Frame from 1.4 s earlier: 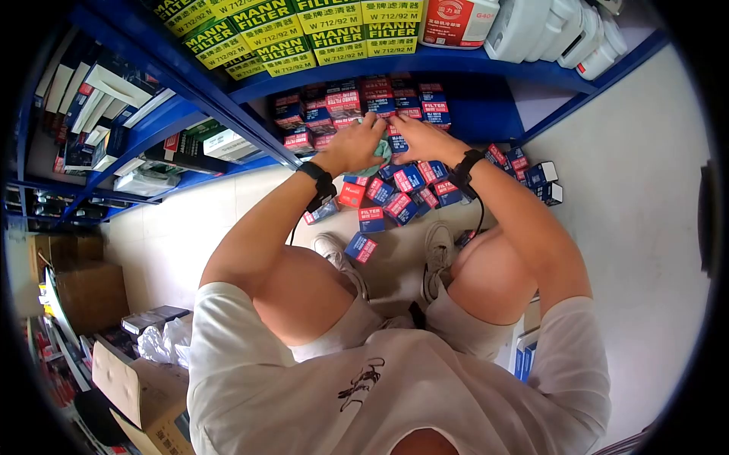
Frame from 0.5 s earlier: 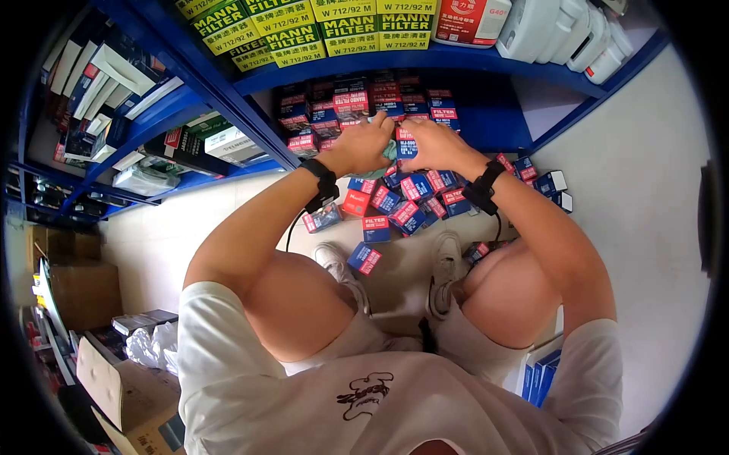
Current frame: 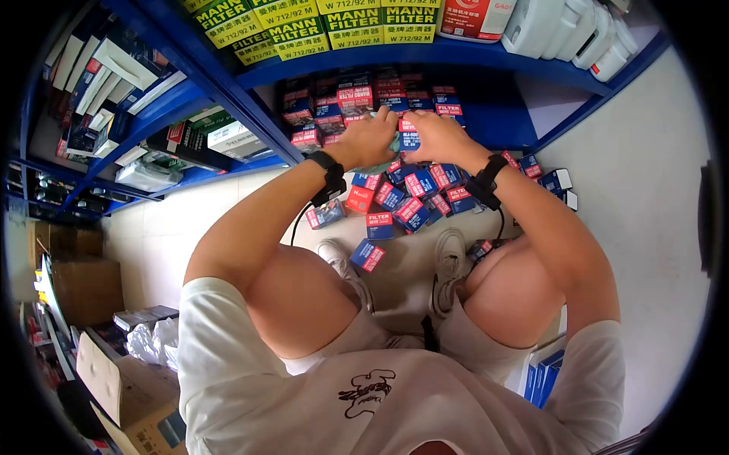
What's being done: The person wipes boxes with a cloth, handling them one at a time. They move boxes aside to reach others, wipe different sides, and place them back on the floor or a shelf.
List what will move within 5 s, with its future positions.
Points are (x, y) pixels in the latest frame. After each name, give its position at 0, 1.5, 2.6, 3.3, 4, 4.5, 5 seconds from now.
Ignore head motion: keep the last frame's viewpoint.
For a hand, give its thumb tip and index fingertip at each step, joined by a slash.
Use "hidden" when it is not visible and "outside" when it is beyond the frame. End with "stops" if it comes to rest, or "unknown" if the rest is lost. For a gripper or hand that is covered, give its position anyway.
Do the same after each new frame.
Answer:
teal cleaning cloth: (393, 144) (401, 143) (405, 145) (406, 156) (412, 140) (407, 138) (403, 131)
blue and red filter box: (409, 135) (420, 132) (426, 136) (427, 126) (433, 127) (430, 127) (426, 125)
left hand: (389, 151)/(388, 117) (395, 152)/(393, 117) (400, 152)/(400, 117) (401, 163)/(399, 126) (406, 149)/(405, 115) (398, 145)/(401, 111) (396, 137)/(398, 105)
right hand: (409, 157)/(409, 119) (416, 155)/(412, 113) (429, 158)/(414, 118) (428, 149)/(420, 109) (442, 147)/(429, 107) (430, 152)/(422, 111) (429, 151)/(421, 107)

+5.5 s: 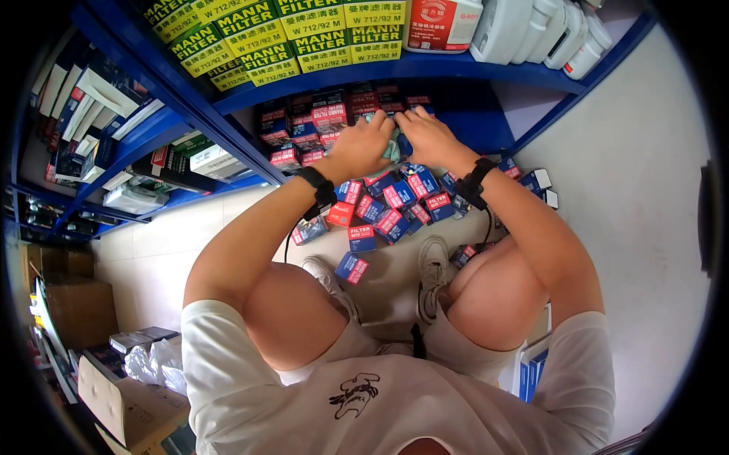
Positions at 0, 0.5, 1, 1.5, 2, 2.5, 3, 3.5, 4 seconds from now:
blue and red filter box: (404, 140) (400, 143) (409, 137) (406, 140) (402, 134) (398, 135) (400, 139) (411, 125) (410, 130)
left hand: (386, 157)/(385, 125) (374, 155)/(374, 121) (389, 162)/(388, 129) (383, 161)/(389, 127) (375, 154)/(374, 122) (370, 158)/(368, 125) (374, 162)/(370, 131) (387, 154)/(382, 123) (386, 158)/(386, 126)
right hand: (411, 150)/(400, 119) (414, 156)/(404, 121) (411, 156)/(402, 122) (407, 157)/(393, 120) (405, 151)/(389, 112) (401, 154)/(385, 115) (406, 160)/(389, 117) (409, 144)/(405, 106) (408, 150)/(402, 111)

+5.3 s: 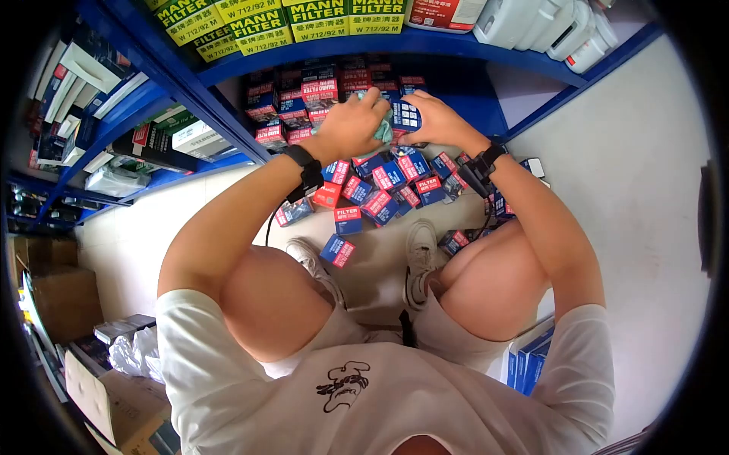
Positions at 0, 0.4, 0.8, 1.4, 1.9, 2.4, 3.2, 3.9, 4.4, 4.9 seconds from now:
teal cleaning cloth: (384, 130) (375, 126) (391, 126) (386, 130) (368, 129) (374, 134) (386, 140) (363, 125) (379, 130) (366, 113)
blue and red filter box: (404, 117) (397, 126) (406, 121) (405, 118) (397, 118) (398, 132) (400, 124) (396, 109) (399, 124) (392, 117)
left hand: (375, 137)/(384, 105) (367, 134)/(375, 101) (382, 136)/(395, 103) (381, 140)/(388, 106) (361, 134)/(363, 101) (367, 143)/(378, 111) (378, 147)/(391, 117) (357, 135)/(359, 105) (375, 138)/(382, 107) (363, 120)/(361, 90)
right hand: (402, 139)/(401, 98) (398, 146)/(390, 104) (407, 135)/(407, 101) (407, 136)/(395, 98) (404, 136)/(387, 92) (415, 144)/(385, 109) (402, 139)/(389, 99) (406, 127)/(395, 86) (401, 146)/(393, 99) (395, 134)/(389, 92)

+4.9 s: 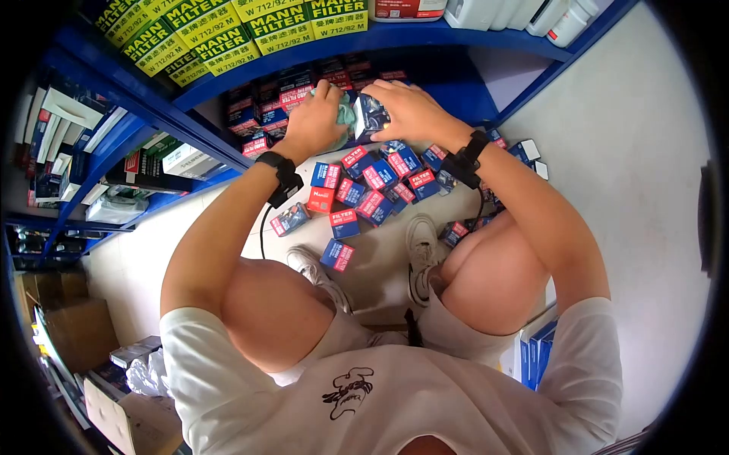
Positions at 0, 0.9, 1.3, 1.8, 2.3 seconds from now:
teal cleaning cloth: (345, 115) (347, 123) (363, 127) (346, 124) (361, 131)
left hand: (343, 123)/(337, 92) (342, 133)/(342, 100) (359, 137)/(363, 103) (340, 135)/(341, 100) (356, 142)/(359, 108)

